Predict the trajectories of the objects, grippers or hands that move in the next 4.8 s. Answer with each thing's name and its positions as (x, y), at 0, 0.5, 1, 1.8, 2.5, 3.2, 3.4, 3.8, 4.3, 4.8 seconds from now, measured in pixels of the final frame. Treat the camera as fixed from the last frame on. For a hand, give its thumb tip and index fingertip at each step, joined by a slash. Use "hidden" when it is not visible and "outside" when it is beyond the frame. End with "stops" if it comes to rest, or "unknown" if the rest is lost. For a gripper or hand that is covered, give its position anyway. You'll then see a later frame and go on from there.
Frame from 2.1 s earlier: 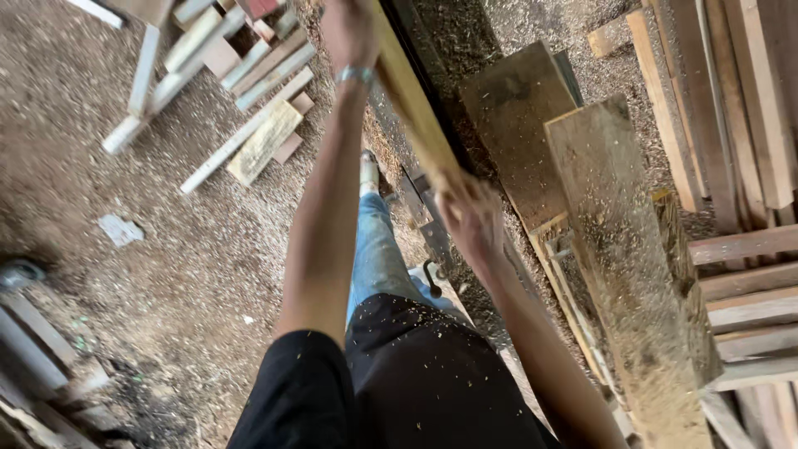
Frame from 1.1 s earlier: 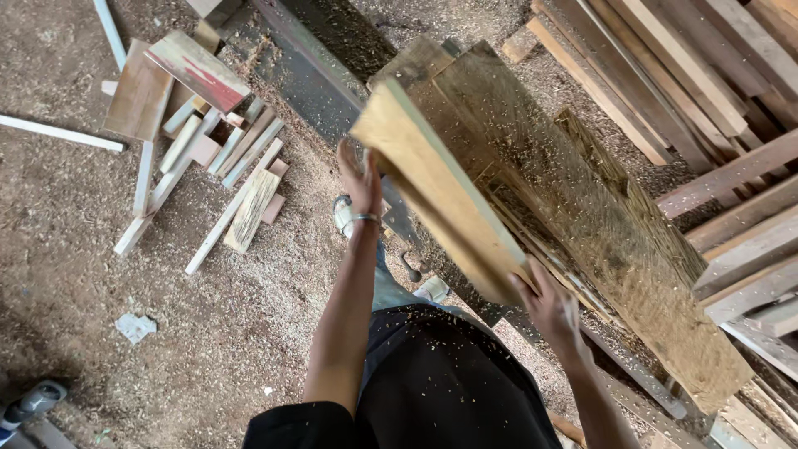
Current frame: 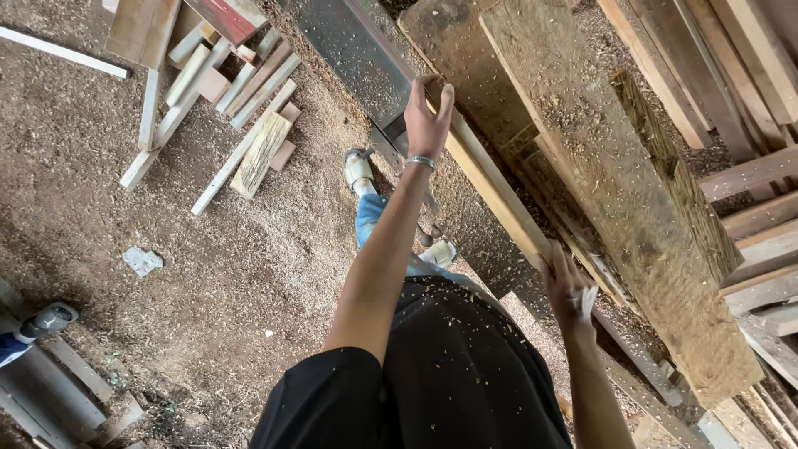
short wide wooden board: (484, 177) (479, 180) (488, 189) (478, 169) (467, 149) (470, 162) (485, 187) (478, 165) (412, 82) (479, 226)
left hand: (449, 88)/(437, 79) (475, 102)/(458, 95) (490, 101)/(475, 108) (475, 76)/(466, 64) (460, 60)/(449, 50) (468, 69)/(462, 58) (485, 103)/(476, 91) (506, 183)/(442, 149) (360, 132)/(356, 127) (509, 239)/(522, 233)
right hand: (541, 256)/(551, 243) (538, 260)/(548, 241) (549, 254)/(563, 239) (535, 238)/(551, 223) (517, 230)/(531, 209) (524, 243)/(538, 222) (537, 256)/(544, 239) (527, 261)/(525, 251) (527, 211)/(572, 169) (544, 284)/(554, 271)

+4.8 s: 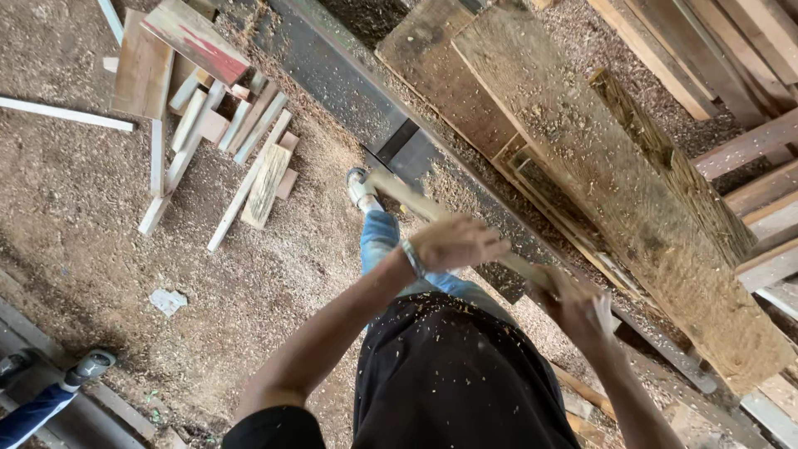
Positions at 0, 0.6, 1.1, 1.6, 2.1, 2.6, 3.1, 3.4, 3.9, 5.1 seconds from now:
short wide wooden board: (461, 234) (482, 203) (480, 191) (472, 175) (450, 157) (446, 146) (437, 143) (435, 143) (427, 138) (412, 125)
left hand: (490, 246)/(502, 237) (497, 170)/(491, 141) (474, 201)/(476, 155) (460, 172)/(465, 144) (437, 154)/(450, 118) (427, 137)/(432, 116) (420, 139)/(421, 116) (419, 140)/(417, 116) (410, 137)/(412, 111) (393, 125)/(396, 100)
right hand: (534, 285)/(543, 270) (540, 260)/(547, 254) (535, 244)/(551, 232) (522, 237)/(544, 220) (502, 218)/(524, 202) (499, 211)/(517, 198) (492, 205)/(511, 194) (490, 205)/(508, 192) (484, 201)/(503, 186) (470, 190)/(490, 177)

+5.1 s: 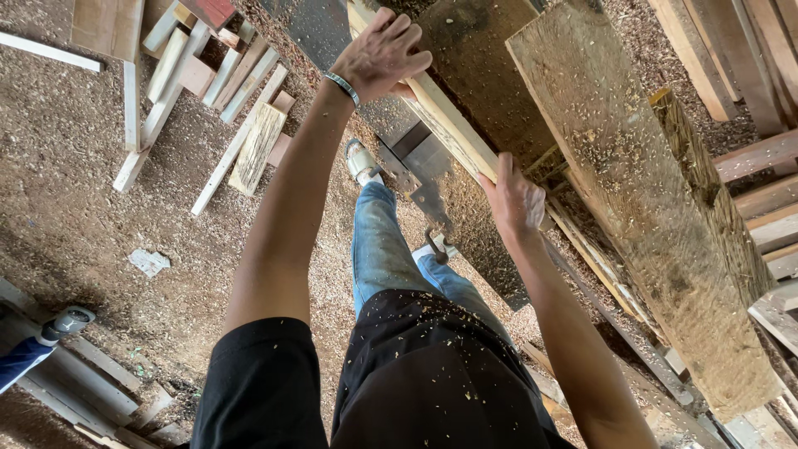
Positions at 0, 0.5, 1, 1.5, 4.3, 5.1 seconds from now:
short wide wooden board: (426, 97) (422, 93) (417, 87) (410, 79) (377, 66) (512, 284)
left hand: (405, 94)/(413, 65) (403, 92)/(404, 59) (399, 83)/(401, 48) (393, 71)/(395, 37) (301, 11)/outside (481, 264)/(511, 244)
right hand: (482, 178)/(506, 166) (476, 174)/(501, 159) (469, 167)/(498, 150) (464, 157)/(491, 140) (424, 107)/(443, 96) (544, 403)/(572, 372)

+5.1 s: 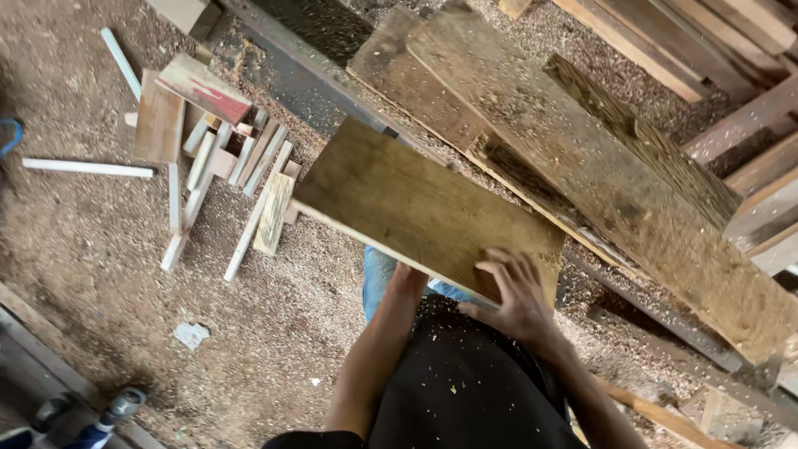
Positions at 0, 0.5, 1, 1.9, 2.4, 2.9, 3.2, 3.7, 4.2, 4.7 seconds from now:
short wide wooden board: (426, 212) (461, 248) (509, 272) (451, 259) (455, 248) (426, 283) (460, 259) (448, 239) stops
left hand: (403, 207)/(433, 191) (409, 215)/(443, 202) (396, 238)/(390, 245) (370, 232)/(351, 231) (384, 226)/(360, 225) (350, 262)/(329, 255) (393, 234)/(378, 234) (460, 284)/(446, 248) (426, 275)/(452, 246) (430, 281)/(454, 249)
right hand: (475, 305)/(488, 268) (569, 298)/(561, 303) (607, 315)/(605, 308) (530, 296)/(523, 297) (528, 293)/(516, 306) (504, 329)/(490, 344) (536, 304)/(526, 313) (518, 285)/(517, 286) (520, 283)/(512, 283) (522, 287)/(520, 283)

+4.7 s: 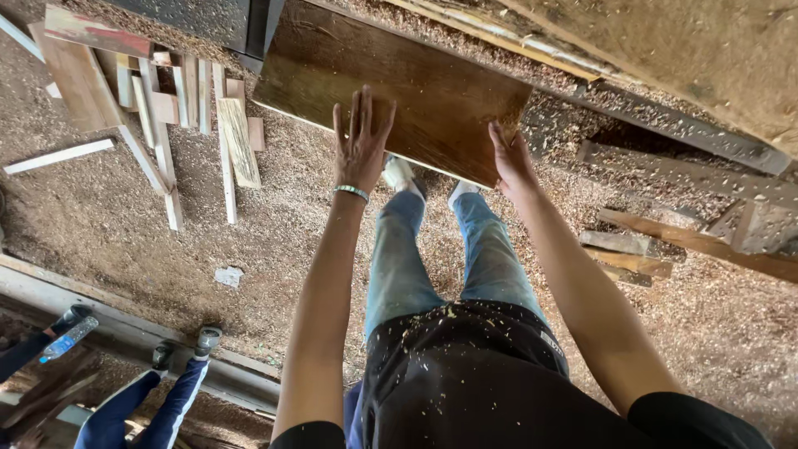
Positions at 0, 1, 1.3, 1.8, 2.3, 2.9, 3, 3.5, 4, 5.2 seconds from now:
short wide wooden board: (391, 92) (384, 81) (376, 60) (360, 68) (358, 67) (349, 63) (357, 64) (352, 61) (350, 63) (350, 72)
left hand: (386, 154)/(393, 101) (389, 135)/(398, 94) (369, 115)/(395, 74) (379, 141)/(380, 81) (357, 121)/(342, 61) (357, 120)/(357, 120) (357, 123)/(360, 121) (354, 121)/(359, 123) (356, 121)/(360, 122) (344, 93)/(296, 84)
right hand: (494, 124)/(497, 122) (465, 160)/(507, 125) (458, 173)/(461, 112) (451, 161)/(445, 115) (454, 156)/(447, 104) (446, 120)/(445, 79) (455, 119)/(462, 80) (452, 121)/(458, 82) (448, 124)/(452, 77) (443, 162)/(431, 111)

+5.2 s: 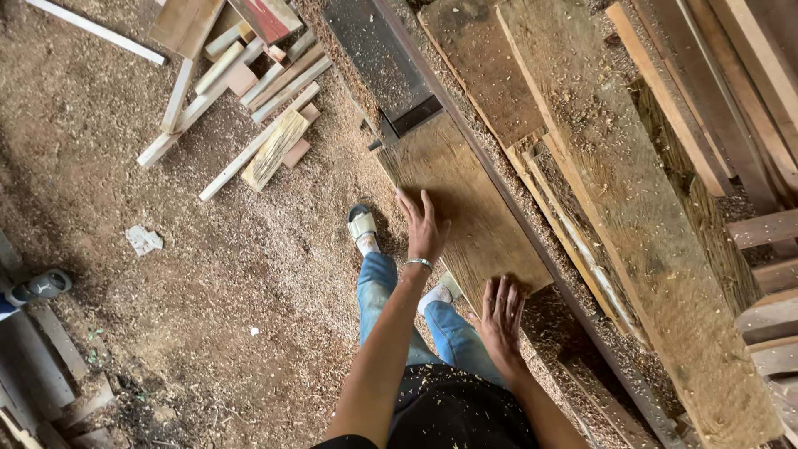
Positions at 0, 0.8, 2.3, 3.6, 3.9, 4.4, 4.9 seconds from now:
short wide wooden board: (461, 212) (456, 212) (450, 186) (440, 164) (439, 159) (436, 155) (431, 150)
left hand: (448, 222)/(424, 190) (489, 233)/(476, 173) (469, 197)/(454, 139) (455, 159)/(449, 123) (416, 127)/(406, 105) (417, 118)/(406, 95) (411, 110)/(404, 90)
right hand: (469, 315)/(493, 280) (475, 320)/(512, 271) (460, 293)/(500, 242) (449, 273)/(488, 223) (447, 269)/(488, 218) (445, 265)/(485, 216) (441, 260)/(481, 211)

